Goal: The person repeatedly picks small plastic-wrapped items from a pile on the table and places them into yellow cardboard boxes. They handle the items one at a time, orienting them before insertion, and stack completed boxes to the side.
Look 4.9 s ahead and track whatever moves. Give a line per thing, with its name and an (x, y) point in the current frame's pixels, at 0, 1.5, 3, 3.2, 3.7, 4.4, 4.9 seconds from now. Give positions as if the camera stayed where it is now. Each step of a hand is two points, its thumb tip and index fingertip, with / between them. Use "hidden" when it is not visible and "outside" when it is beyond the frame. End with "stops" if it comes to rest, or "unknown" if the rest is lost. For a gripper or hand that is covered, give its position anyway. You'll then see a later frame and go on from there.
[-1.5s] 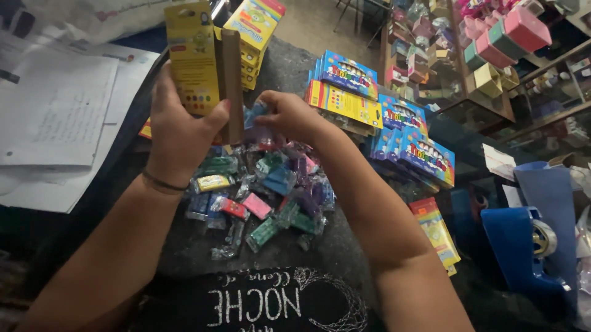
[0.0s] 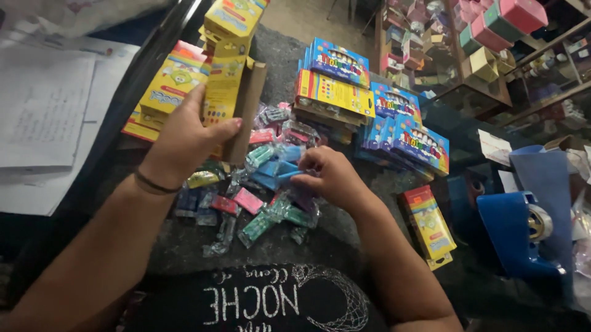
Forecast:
yellow modelling clay box: (229, 103) (238, 95) (219, 87) (221, 90) (226, 95) (242, 100) (242, 99)
wrapped light blue clay stick: (291, 172) (260, 150) hidden hidden hidden hidden hidden
wrapped light blue clay stick: (265, 180) (265, 180) (264, 177) (266, 172) (295, 138) (269, 138) hidden
left hand: (261, 124)/(220, 82) (259, 131)/(210, 84) (252, 111)/(204, 78) (253, 115)/(209, 83) (255, 117)/(209, 81) (258, 138)/(210, 84) (261, 138)/(212, 86)
right hand: (293, 182)/(302, 171) (253, 165)/(260, 132) (263, 190)/(273, 170) (270, 185)/(276, 169) (306, 144)/(294, 135) (261, 146)/(272, 129) (260, 155)/(262, 134)

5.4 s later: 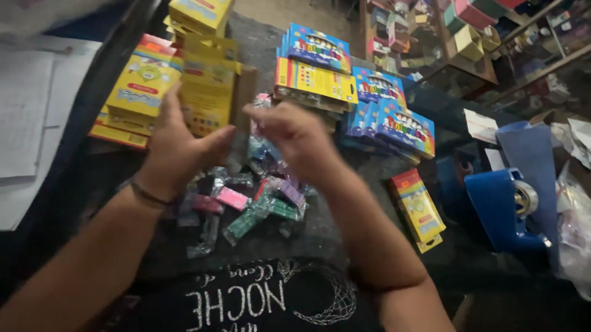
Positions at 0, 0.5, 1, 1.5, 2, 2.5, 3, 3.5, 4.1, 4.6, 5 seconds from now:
yellow modelling clay box: (211, 92) (199, 85) (198, 88) (199, 89) (213, 97) (220, 103) (218, 103) (223, 109) (220, 106) (210, 101) (207, 102)
wrapped blue clay stick: hidden (312, 167) (322, 136) (308, 133) (291, 130) (248, 126) (246, 128) hidden hidden hidden hidden
wrapped light blue clay stick: (260, 149) (260, 149) (260, 149) (258, 145) (263, 119) (225, 124) hidden hidden hidden hidden hidden
left hand: (244, 128)/(189, 78) (239, 114)/(188, 81) (236, 110)/(184, 78) (237, 117)/(186, 82) (242, 126)/(194, 85) (243, 132)/(196, 85) (242, 133)/(195, 88) (247, 134)/(217, 99) (213, 107)/(218, 104) (202, 95)/(208, 103) (193, 94)/(206, 105)
right hand: (258, 132)/(247, 116) (317, 173)/(314, 145) (329, 147)/(331, 140) (268, 161)/(272, 152) (276, 135)/(283, 119) (241, 134)/(238, 113) (241, 141)/(233, 112) (243, 136)/(236, 119) (250, 119)/(245, 100) (257, 124)/(260, 102) (233, 147)/(229, 104)

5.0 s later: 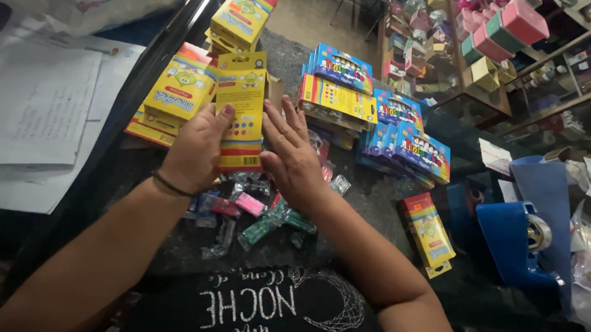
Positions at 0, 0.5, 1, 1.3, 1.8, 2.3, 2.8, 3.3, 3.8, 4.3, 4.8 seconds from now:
yellow modelling clay box: (241, 111) (237, 104) (245, 109) (269, 134) (315, 108) (359, 97) (368, 98) stops
bunch of wrapped red clay sticks: hidden hidden hidden hidden hidden (266, 138) (266, 138) (267, 136) (284, 142) (319, 157) (292, 140)
wrapped red clay stick: hidden hidden hidden hidden hidden (326, 176) (328, 174) (328, 174) (333, 156) (319, 157) hidden
left hand: (229, 102)/(238, 113) (232, 100)/(236, 107) (238, 108)/(238, 105) (257, 131)/(263, 128) (240, 112)/(242, 103) (234, 109)/(232, 99) (240, 118)/(244, 108) (261, 148)/(257, 134) (283, 156)/(274, 142) (316, 165)/(316, 152) (297, 149)/(300, 141)
right hand: (261, 155)/(261, 114) (266, 159)/(293, 105) (256, 159)/(280, 113) (288, 129)/(279, 129) (320, 107)/(319, 118) (378, 98)/(366, 108) (331, 174)/(334, 163) (324, 184)/(333, 170) (334, 160)/(334, 138) (325, 156)/(323, 152) (317, 175)/(321, 143)

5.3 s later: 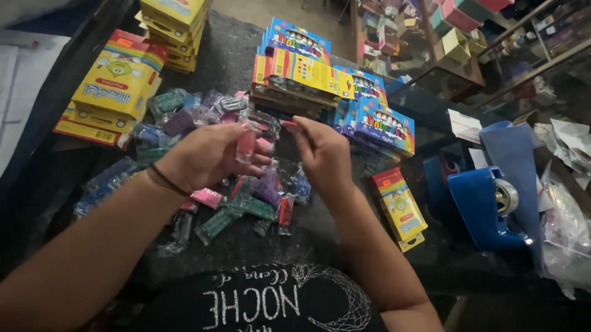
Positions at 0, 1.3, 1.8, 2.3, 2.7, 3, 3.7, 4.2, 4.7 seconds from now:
yellow modelling clay box: (401, 207) (401, 207) (401, 207) (397, 203) (351, 173) (293, 125) (281, 118) (285, 121) (283, 131)
bunch of wrapped red clay sticks: (246, 145) (259, 160) (252, 140) (247, 136) (243, 141) (243, 139) (229, 128) (244, 136) (177, 90)
left hand: (250, 127)/(261, 136) (260, 135)/(268, 150) (260, 150)/(259, 143) (262, 153)/(252, 141) (264, 158)/(265, 156) (273, 152)/(274, 150) (271, 138)/(255, 129) (281, 157)/(270, 140) (217, 90)/(205, 92)
right hand: (292, 134)/(291, 118) (268, 170)/(269, 148) (372, 160)/(385, 151) (385, 216)/(411, 191) (338, 212)/(356, 149) (307, 165)/(300, 106) (303, 126)/(292, 121) (260, 157)/(287, 113) (301, 163)/(299, 118)

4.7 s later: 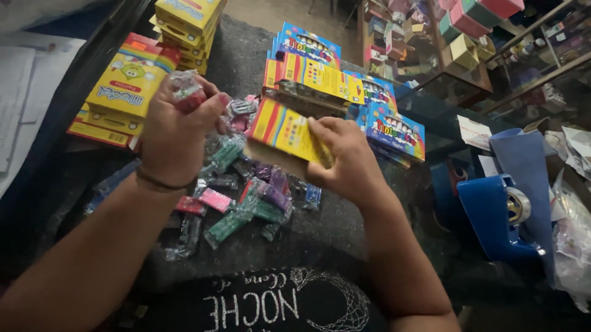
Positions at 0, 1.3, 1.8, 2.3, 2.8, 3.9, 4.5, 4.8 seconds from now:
yellow modelling clay box: (291, 136) (278, 174) (268, 158) (268, 161) (259, 158) (265, 151) (257, 135) (253, 129)
bunch of wrapped red clay sticks: (188, 94) (324, 156) (297, 174) (282, 176) (279, 169) (296, 158) (289, 151) (279, 160)
left hand: (227, 94)/(215, 96) (271, 203)/(276, 155) (269, 175)/(261, 139) (271, 175)/(258, 138) (275, 170)/(250, 129) (263, 146)/(257, 129) (258, 130)/(252, 115) (254, 121)/(250, 113)
right hand: (308, 168)/(307, 123) (328, 170)/(347, 151) (304, 192)/(305, 182) (291, 197)/(281, 189) (282, 190)/(281, 173) (318, 151)/(317, 146) (283, 166)/(284, 139) (267, 177)/(276, 153)

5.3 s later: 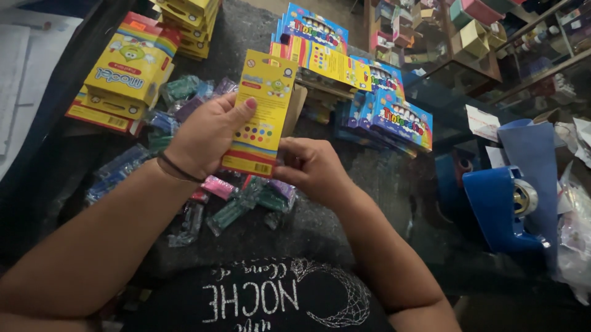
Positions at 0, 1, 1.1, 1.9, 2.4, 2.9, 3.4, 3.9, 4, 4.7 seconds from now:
yellow modelling clay box: (261, 114) (257, 108) (257, 108) (260, 110) (268, 115) (266, 114) (279, 99) (269, 91) (269, 91) (270, 98)
bunch of wrapped red clay sticks: hidden hidden hidden hidden hidden hidden hidden (324, 146) (320, 139) (282, 128)
left hand: (253, 99)/(260, 103) (244, 88)/(255, 95) (243, 87)/(255, 93) (240, 83)/(261, 93) (255, 94)/(270, 101) (251, 92)/(267, 99) (267, 101)/(274, 121) (261, 92)/(261, 118) (262, 87)/(263, 115) (250, 92)/(257, 125)
right hand: (269, 174)/(266, 153) (276, 175)/(276, 167) (270, 176)/(263, 173) (266, 216)/(267, 208) (262, 182)/(270, 137) (258, 203)/(267, 188) (261, 175)/(266, 158) (326, 145)/(317, 110) (325, 151)/(317, 112) (304, 134)/(286, 139)

